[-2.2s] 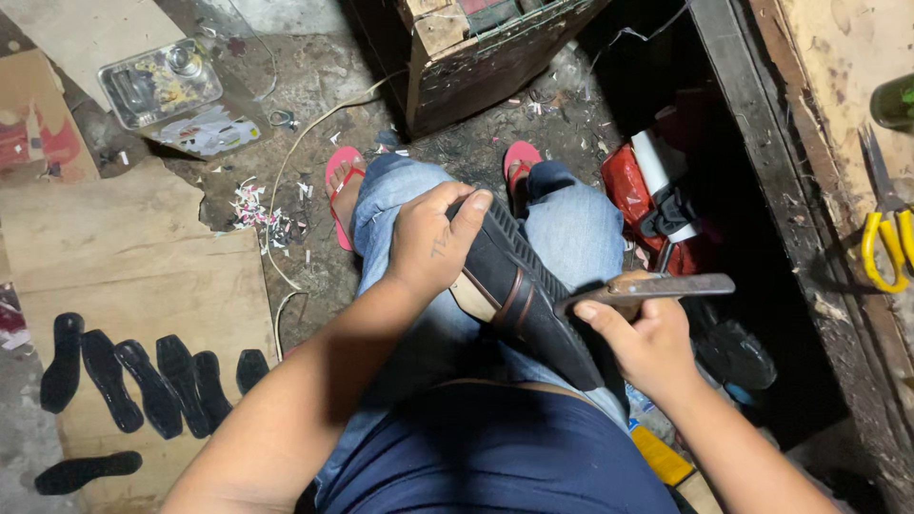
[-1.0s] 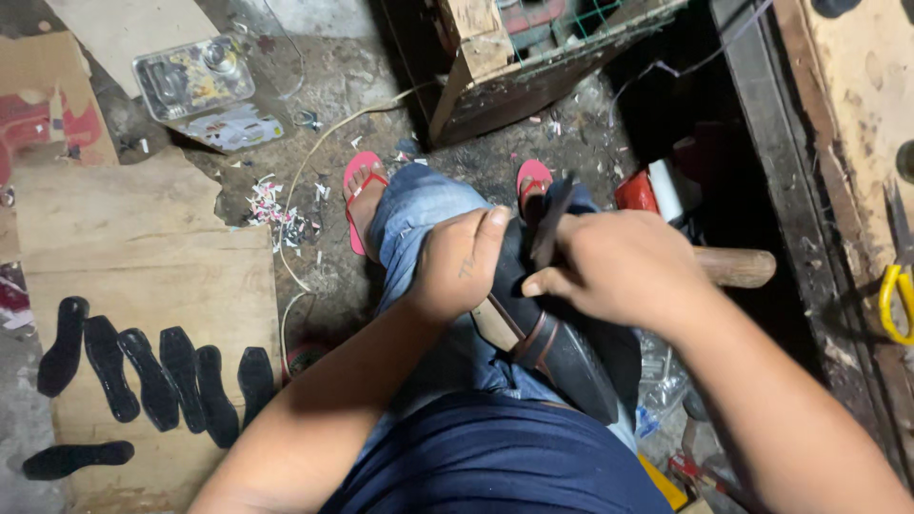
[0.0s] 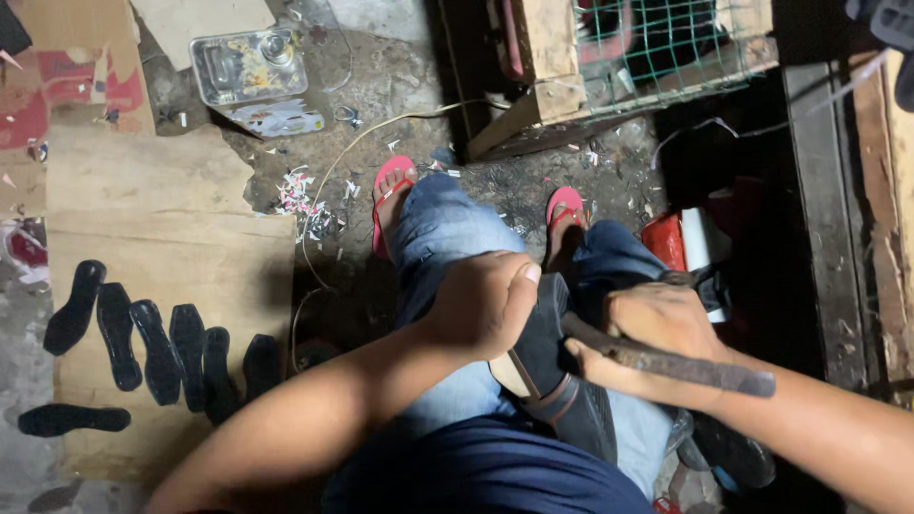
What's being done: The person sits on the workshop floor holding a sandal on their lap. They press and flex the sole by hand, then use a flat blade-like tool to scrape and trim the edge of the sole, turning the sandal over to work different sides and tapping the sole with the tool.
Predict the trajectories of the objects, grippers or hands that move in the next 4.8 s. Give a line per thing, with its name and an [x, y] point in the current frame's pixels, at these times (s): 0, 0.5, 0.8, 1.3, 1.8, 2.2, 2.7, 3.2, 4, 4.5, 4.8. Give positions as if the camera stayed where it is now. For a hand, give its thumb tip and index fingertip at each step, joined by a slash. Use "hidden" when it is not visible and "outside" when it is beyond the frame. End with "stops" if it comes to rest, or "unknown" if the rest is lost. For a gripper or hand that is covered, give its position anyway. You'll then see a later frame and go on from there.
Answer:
black sandal with brown strap on a wooden last: [557, 374] [558, 371] [561, 375] [594, 378] [586, 347] [466, 311] [473, 340] [481, 352] [571, 356] [541, 378] [489, 358]
cobbler's hammer with flat metal head and wooden handle: [664, 363] [664, 324] [658, 291] [733, 376] [728, 452] [599, 315] [619, 347] [656, 322] [735, 408] [713, 402] [669, 476]
left hand: [530, 270]/[523, 287] [535, 271]/[523, 285] [542, 276]/[531, 290] [593, 369]/[581, 303] [605, 379]/[598, 291] [515, 253]/[519, 242] [514, 285]/[518, 274] [524, 302]/[533, 288] [570, 409]/[601, 292] [558, 441]/[572, 356] [454, 317]/[458, 323]
right hand: [577, 347]/[631, 342] [584, 324]/[631, 318] [585, 319]/[618, 311] [647, 346]/[696, 359] [640, 367]/[692, 391] [540, 299]/[565, 297] [546, 326]/[578, 320] [572, 323]/[620, 328] [627, 380]/[678, 399] [607, 421]/[674, 419] [556, 463]/[625, 462]

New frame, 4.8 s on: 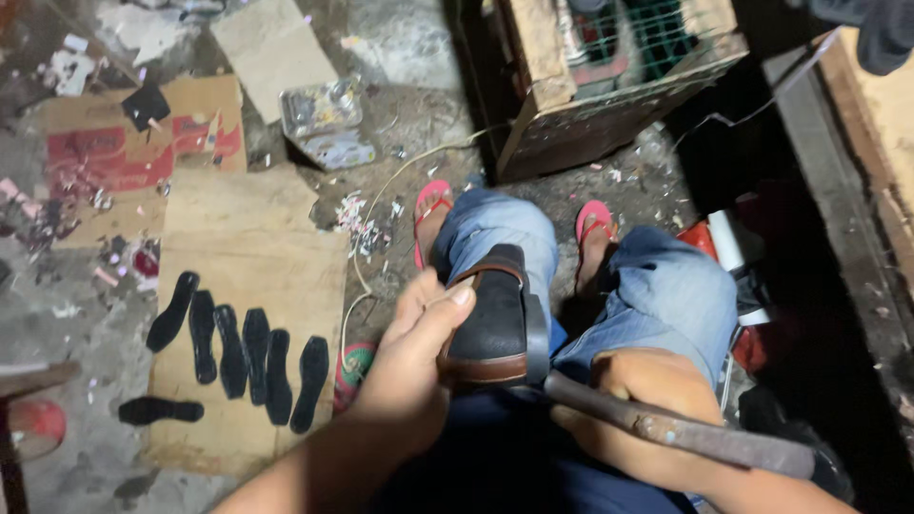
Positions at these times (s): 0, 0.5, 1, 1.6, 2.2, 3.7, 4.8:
black sandal with brown strap on a wooden last: [496, 321] [558, 313] [585, 311] [595, 296] [590, 290] [650, 284] [640, 306]
cobbler's hammer with flat metal head and wooden handle: [671, 428] [711, 464] [711, 429] [694, 447] [693, 411] [690, 438] [698, 431]
left hand: [463, 283]/[468, 293] [557, 284]/[568, 280] [587, 289]/[593, 281] [606, 290]/[566, 265] [589, 285]/[565, 262] [613, 292]/[621, 264] [607, 264]/[614, 294]
right hand: [562, 422]/[627, 417] [602, 425]/[655, 433] [630, 397]/[677, 418] [622, 408]/[664, 430] [625, 379]/[664, 398] [625, 392]/[665, 412] [646, 390]/[680, 400]

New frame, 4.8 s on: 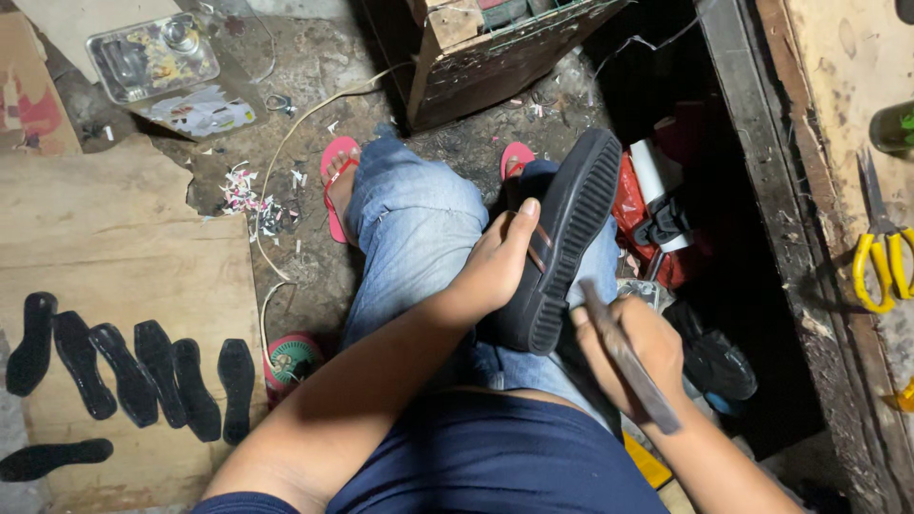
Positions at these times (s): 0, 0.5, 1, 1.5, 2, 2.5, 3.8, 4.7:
black sandal with brown strap on a wooden last: [564, 243] [491, 284] [520, 264] [525, 266] [524, 259] [514, 267] [451, 243] [461, 241]
cobbler's hammer with flat metal head and wooden handle: [626, 357] [616, 345] [605, 332] [592, 317] hidden hidden [601, 287] [544, 230]
left hand: [528, 204]/[538, 233] [558, 215]/[531, 221] [473, 307]/[475, 241] [474, 302]/[473, 249] [481, 285]/[473, 239] [480, 292]/[468, 257] [488, 215]/[433, 174] [497, 217]/[426, 157]
right hand: [576, 326]/[608, 331] [526, 325]/[542, 265] [486, 306]/[502, 261] [481, 303]/[500, 284] [500, 276]/[509, 259] [497, 281]/[515, 242] [570, 328]/[563, 282] [501, 278]/[512, 274]

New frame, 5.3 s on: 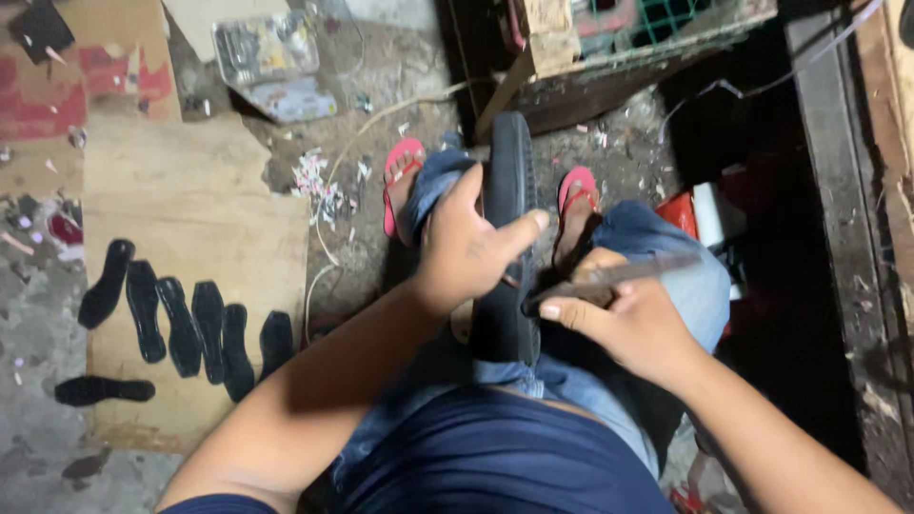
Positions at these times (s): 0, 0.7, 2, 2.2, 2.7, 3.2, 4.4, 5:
black sandal with brown strap on a wooden last: [506, 246] [503, 253] [499, 265] [500, 274] [557, 292] [633, 277] [590, 259] [599, 261]
cobbler's hammer with flat metal head and wooden handle: [611, 280] [620, 348] [609, 330] [645, 307] [687, 226] [745, 236] outside [701, 320]
left hand: [542, 219]/[516, 182] [540, 220]/[492, 150] [520, 164]/[495, 176] [498, 162]/[492, 187] [590, 214]/[577, 222] [599, 339]/[595, 243] [544, 288]/[579, 230] [551, 299]/[589, 226]
right hand: [542, 313]/[577, 307] [550, 352]/[593, 356] [538, 331]/[574, 341] [577, 311]/[596, 322] [632, 212]/[638, 195] [709, 191]/[718, 190] [852, 463]/[790, 424] [648, 387]/[654, 386]

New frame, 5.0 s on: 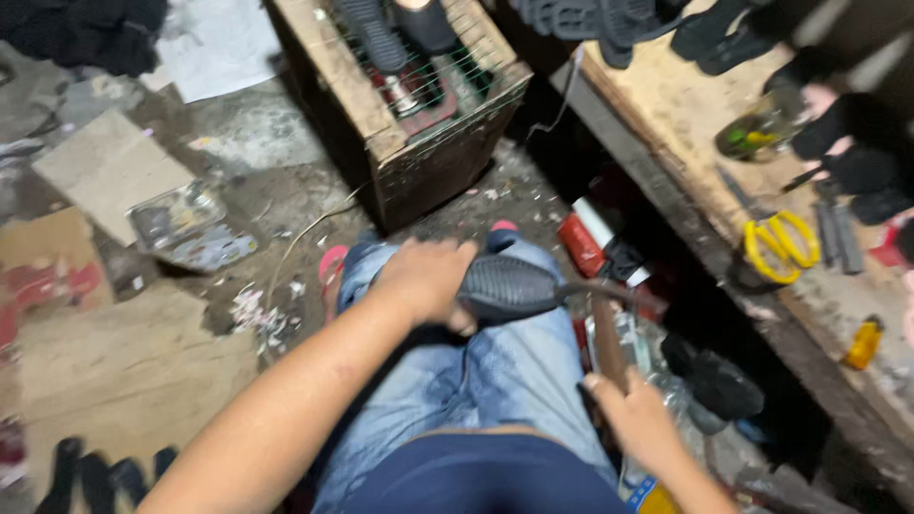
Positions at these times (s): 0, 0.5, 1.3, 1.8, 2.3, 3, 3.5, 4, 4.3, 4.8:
black sandal with brown strap on a wooden last: [486, 286] [472, 287] [478, 288] [478, 292] [480, 291] [480, 288] [484, 289] [465, 326] [475, 357] [478, 362]
cobbler's hammer with flat metal head and wooden handle: [607, 307] [755, 394] [594, 285] [532, 287] [597, 273] [770, 376] [691, 382] [701, 341] [635, 378] [577, 322]
left hand: [459, 332]/[467, 261] [409, 277]/[402, 263] [411, 284]/[402, 268] [414, 281]/[403, 263] [417, 283]/[393, 256] [439, 319]/[416, 262] [441, 318]/[416, 262] [427, 281]/[420, 246] [450, 295]/[453, 281] [460, 296]/[462, 291]
right hand: [593, 384]/[601, 382] [625, 386]/[620, 358] [530, 335]/[552, 333] [551, 363]/[564, 351] [545, 370]/[566, 357] [539, 366]/[557, 343] [570, 413]/[555, 379] [670, 360]/[668, 336] [585, 403]/[593, 396] [536, 354]/[548, 351]

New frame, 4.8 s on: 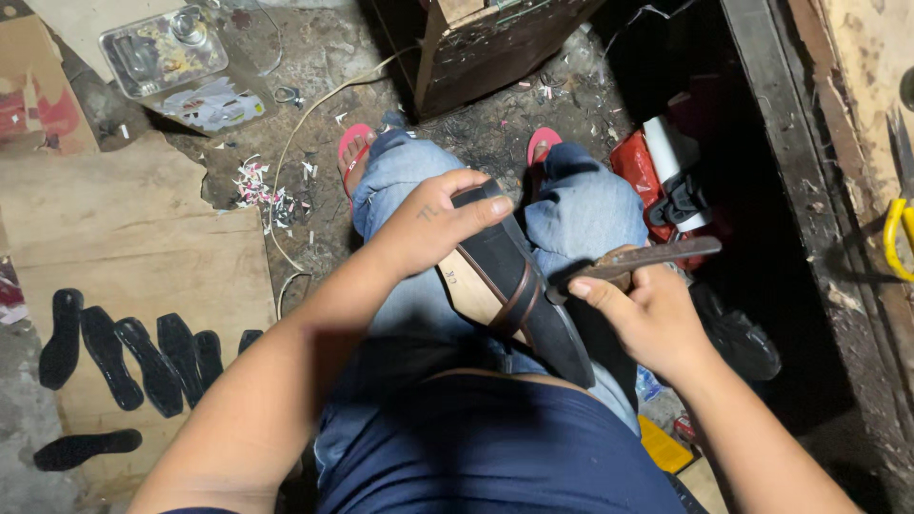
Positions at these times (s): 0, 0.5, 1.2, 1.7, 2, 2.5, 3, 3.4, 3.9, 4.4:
black sandal with brown strap on a wooden last: [511, 286] [523, 288] [518, 284] [518, 282] [525, 293] [413, 214] [396, 270] [396, 301] stops
cobbler's hammer with flat metal head and wooden handle: [636, 261] [634, 240] [619, 216] [623, 211] [602, 177] [655, 233] [569, 278] [539, 280] [531, 273] [560, 268]
left hand: [506, 208]/[505, 200] [507, 203]/[503, 193] [493, 183]/[511, 183] [496, 177]/[508, 203] [503, 190]/[522, 203] [424, 123]/[435, 83] [438, 209]/[435, 197] [440, 217]/[427, 207] [435, 224]/[428, 211] [444, 236]/[429, 230]
right hand: [579, 288]/[590, 286] [576, 263]/[594, 274] [568, 235]/[570, 237] [566, 232]/[577, 232] [567, 203]/[578, 217] [576, 234]/[610, 237] [500, 275]/[547, 270] [468, 272]/[510, 266] [457, 275]/[500, 264] [483, 271]/[529, 258]

